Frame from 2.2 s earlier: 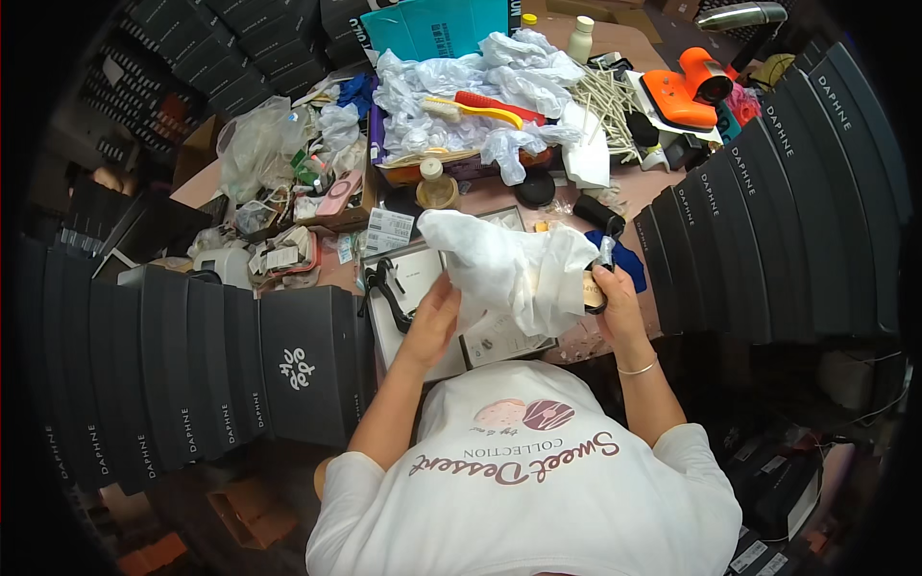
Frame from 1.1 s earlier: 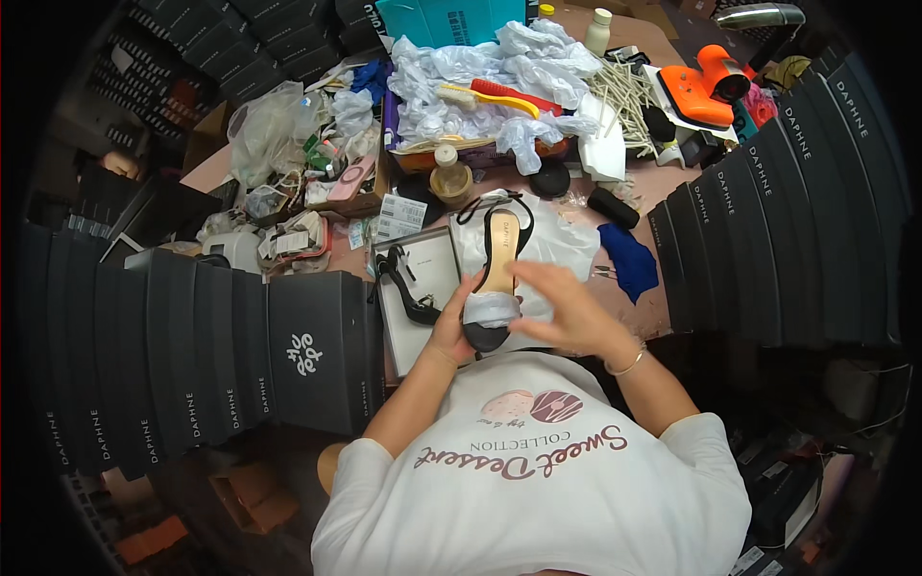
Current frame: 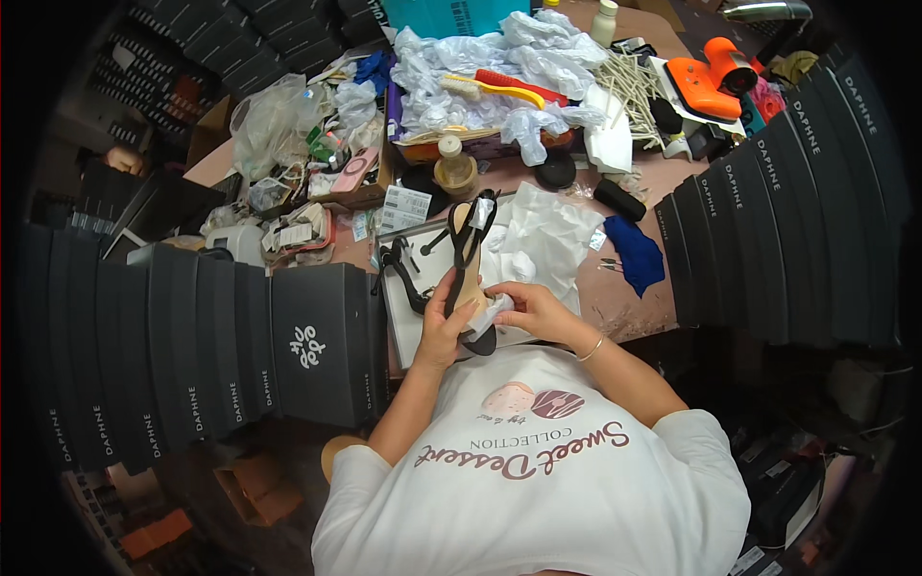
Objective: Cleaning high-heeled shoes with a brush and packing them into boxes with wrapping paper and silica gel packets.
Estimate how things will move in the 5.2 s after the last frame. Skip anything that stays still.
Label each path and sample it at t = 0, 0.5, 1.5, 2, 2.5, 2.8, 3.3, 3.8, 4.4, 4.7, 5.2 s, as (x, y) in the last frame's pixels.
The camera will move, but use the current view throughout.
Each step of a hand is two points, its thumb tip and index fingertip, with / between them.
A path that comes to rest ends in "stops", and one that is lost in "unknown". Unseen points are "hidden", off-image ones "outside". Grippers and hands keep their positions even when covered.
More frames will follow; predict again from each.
black high-heeled sandal: (467, 274) (465, 262) (494, 268) (492, 289) (530, 286) (607, 237) (612, 270) stops
black high-heeled sandal: (405, 276) (405, 276) (405, 276) (405, 276) (405, 276) (414, 280) (422, 264) (482, 280) (471, 284) (477, 274) (524, 271)
small white strap wrapper: (487, 318) (671, 362) hidden hidden hidden hidden hidden hidden hidden hidden hidden
crumpled white tissue wad: hidden (520, 272) (490, 292) (481, 326) hidden hidden hidden hidden (598, 288) stops
crumpled white tissue wad: hidden hidden hidden hidden hidden (499, 237) (526, 252) (556, 270) (473, 312) (477, 306) (487, 303)
left hand: (473, 302)/(463, 267) (463, 289)/(468, 253) (454, 294)/(474, 285) (463, 302)/(490, 293) (484, 295)/(485, 284) (419, 287)/(404, 282) (416, 279)/(441, 255) (478, 290)/(490, 270) (468, 293)/(476, 283) (464, 285)/(479, 280) (491, 261)/(515, 269)
right hand: (501, 324)/(491, 296) (670, 368)/(677, 363) (492, 315)/(489, 296) (497, 357)/(492, 326) (511, 327)/(525, 327) (577, 269)/(585, 268) (502, 245)/(498, 232) (546, 265)/(554, 247) (484, 313)/(480, 290) (471, 329)/(479, 296) (523, 280)/(509, 291)

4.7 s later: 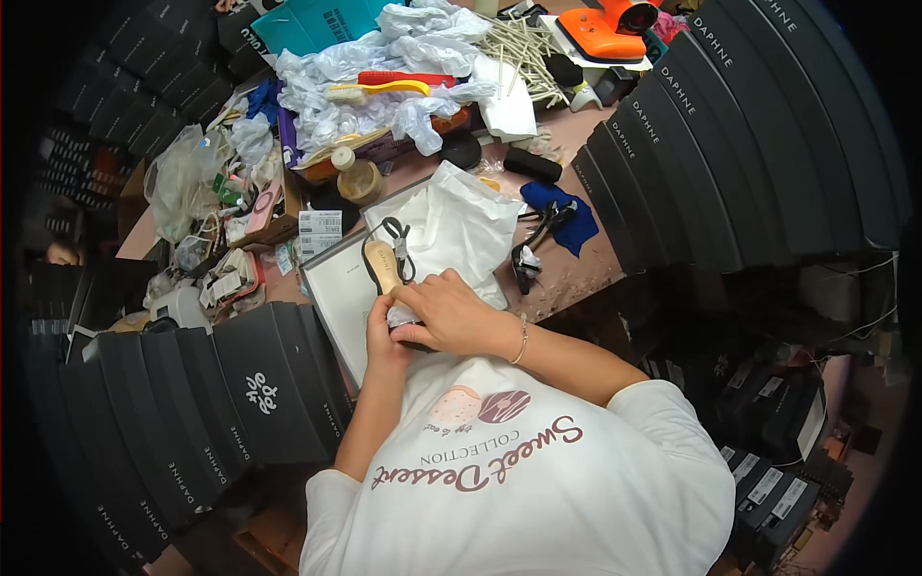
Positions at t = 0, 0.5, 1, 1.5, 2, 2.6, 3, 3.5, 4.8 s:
black high-heeled sandal: (536, 245) (536, 245) (536, 245) (536, 245) (536, 245) (536, 245) (538, 240) (571, 231) (447, 269)
black high-heeled sandal: (392, 281) (428, 266) (430, 283) (402, 266) (428, 280) (417, 273) (379, 298) (403, 305) (393, 320)
crumpled white tissue wad: (527, 259) (527, 259) (527, 259) (527, 259) (527, 259) (527, 259) (529, 257) hidden (462, 295)
crumpled white tissue wad: (403, 312) (413, 307) (422, 301) (430, 295) (440, 301) (425, 307) hidden hidden hidden
left hand: (388, 293)/(402, 284) (404, 263)/(432, 265) (402, 260)/(434, 245) (401, 260)/(413, 243) (413, 286)/(415, 269) (391, 288)/(409, 276) (353, 274)/(381, 277) (386, 286)/(406, 274) (382, 310)/(401, 285)
right hand: (401, 337)/(401, 302) (437, 276)/(429, 289) (463, 251)/(443, 265) (463, 309)/(456, 249) (455, 316)/(445, 277) (423, 341)/(425, 303) (519, 275)/(525, 249) (592, 221)/(572, 211) (502, 183)/(503, 174)

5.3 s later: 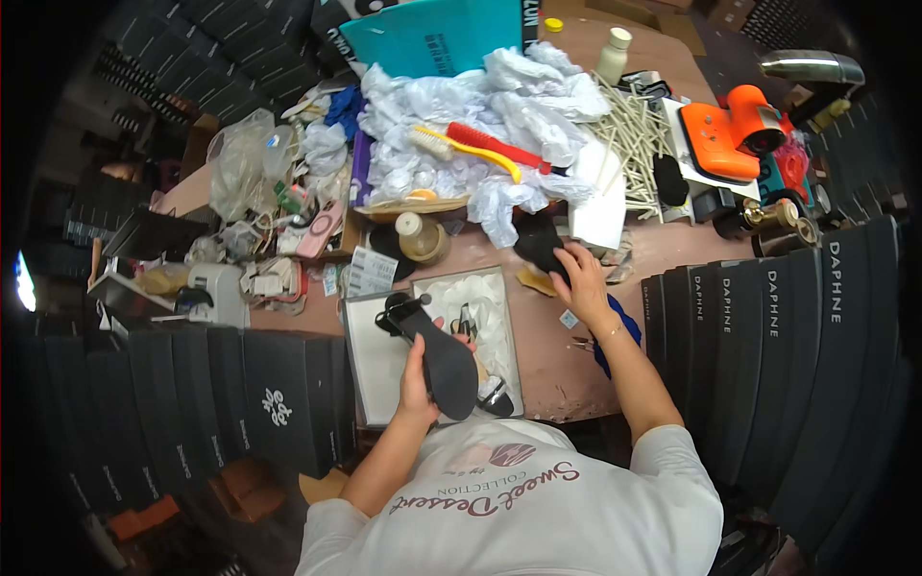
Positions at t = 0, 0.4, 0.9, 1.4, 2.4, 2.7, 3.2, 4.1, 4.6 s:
black high-heeled sandal: (484, 374) (484, 374) (484, 374) (484, 374) (484, 374) (484, 374) (474, 375) (405, 387) (403, 369)
black high-heeled sandal: (436, 357) (401, 350) (410, 387) (413, 398) (411, 428) (384, 373) (355, 371) stops
black sponge brush: (545, 253) (443, 367) (390, 356) (429, 429) (406, 379) (464, 352) (561, 353) (539, 236) (497, 371)
left hand: (417, 335)/(442, 320) (378, 328)/(408, 312) (386, 351)/(425, 339) (403, 398)/(441, 374) (393, 392)/(445, 397) (376, 352)/(399, 353) (460, 355)/(448, 344) (397, 382)/(419, 369) (376, 328)/(417, 319)
right hand: (558, 274)/(562, 250) (469, 367)/(470, 348) (401, 377)/(407, 370) (445, 431)/(429, 422) (444, 397)/(408, 394) (485, 359)/(472, 342) (569, 353)/(569, 335) (541, 254)/(534, 233) (509, 386)/(511, 355)

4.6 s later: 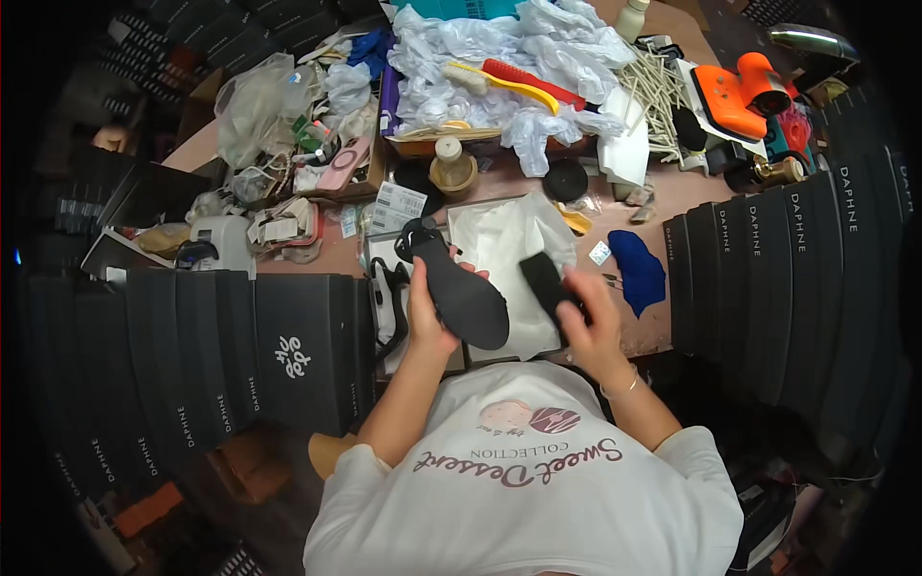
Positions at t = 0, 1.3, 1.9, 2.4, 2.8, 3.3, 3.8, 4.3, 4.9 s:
black high-heeled sandal: (454, 288) (419, 383) (391, 369) (439, 410) (458, 475) (456, 413) (457, 334) (489, 299) (489, 299)
black high-heeled sandal: (389, 305) (389, 305) (389, 305) (389, 305) (389, 305) (389, 305) (389, 305) (392, 291) (443, 327)
black sponge brush: (549, 288) (468, 383) (456, 384) (435, 306) (450, 355) (471, 260) (544, 262) (489, 306) (442, 318)
left hand: (413, 257)/(454, 249) (373, 271)/(418, 251) (348, 282)/(389, 255) (396, 300)/(437, 269) (408, 335)/(465, 308) (404, 317)/(465, 308) (436, 262)/(477, 270) (409, 308)/(396, 305) (452, 352)/(440, 340)
right hand: (561, 305)/(563, 270) (491, 379)/(477, 369) (480, 384)/(455, 379) (458, 309)/(444, 293) (494, 356)/(463, 347) (492, 288)/(467, 273) (565, 262)/(552, 240) (513, 309)/(498, 286) (480, 322)/(446, 320)

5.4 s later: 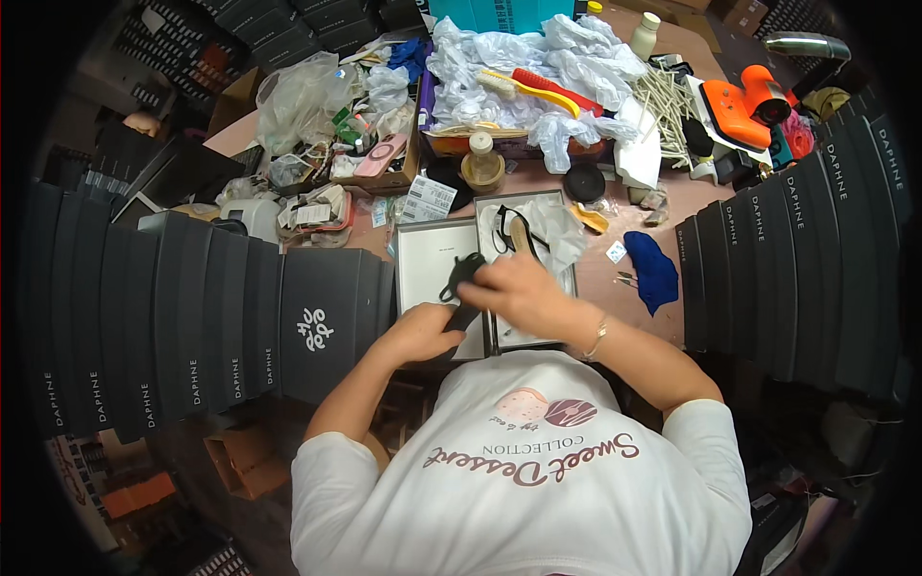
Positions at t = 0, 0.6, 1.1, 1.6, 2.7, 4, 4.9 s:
black high-heeled sandal: (520, 242) (520, 242) (520, 242) (520, 242) (520, 242) (483, 287) (709, 298)
black high-heeled sandal: (462, 295) (465, 305) (446, 301) (428, 291) (460, 290) (446, 266) (446, 266)
white shoe dust bag: (552, 235) (552, 235) (552, 235) (552, 235) (552, 235) (552, 235) (543, 255)
black sponge brush: (470, 276) (522, 268) (484, 221) (527, 298) (619, 274) stops
crumpled white tissue wad: hidden hidden hidden hidden (536, 285) (477, 325) hidden
left hand: (461, 336)/(453, 327) (453, 344)/(447, 333) (442, 302)/(458, 288) (413, 275)/(441, 277) (444, 281)/(455, 277) (472, 301)/(481, 276) (470, 227)/(464, 214)
right hand: (495, 299)/(469, 292) (532, 290)/(512, 275) (506, 251)/(490, 217) (549, 305)/(522, 281) (476, 335)/(482, 290) (519, 307)/(532, 250) (706, 319)/(671, 307)

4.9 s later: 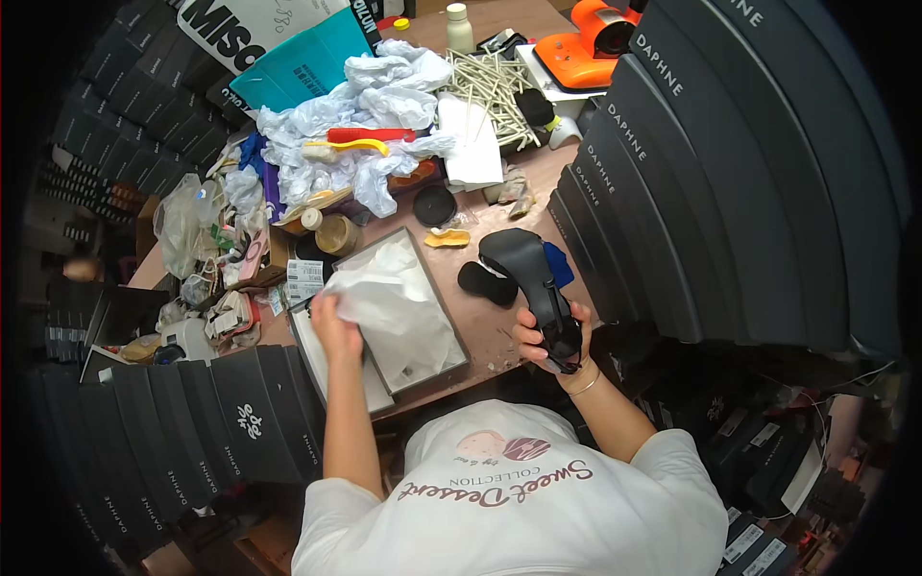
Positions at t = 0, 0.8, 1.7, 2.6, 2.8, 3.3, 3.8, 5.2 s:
black high-heeled sandal: (536, 292) (454, 435) (504, 467) hidden hidden hidden hidden hidden
black high-heeled sandal: (338, 331) (338, 331) (338, 331) (338, 331) (338, 331) (338, 331) (338, 331) (300, 363)
white shoe dust bag: (386, 302) (418, 375) (470, 410) (418, 335) (415, 304) (414, 312) (408, 352) (408, 352)
white shoe dust bag: hidden hidden hidden hidden hidden hidden (364, 283) (370, 421)
left hand: (333, 294)/(327, 284) (431, 354)/(437, 341) (472, 456)/(488, 448) (415, 349)/(425, 333) (460, 344)/(452, 332) (405, 270)/(384, 248) (349, 304)/(353, 304) (338, 409)/(336, 381)
right hand: (579, 300)/(530, 304) (483, 465)/(458, 420) (529, 459)/(498, 427) (452, 412)/(442, 380) (518, 367)/(529, 311) (542, 291)/(556, 262) (388, 295)/(407, 239) (319, 344)/(318, 335)

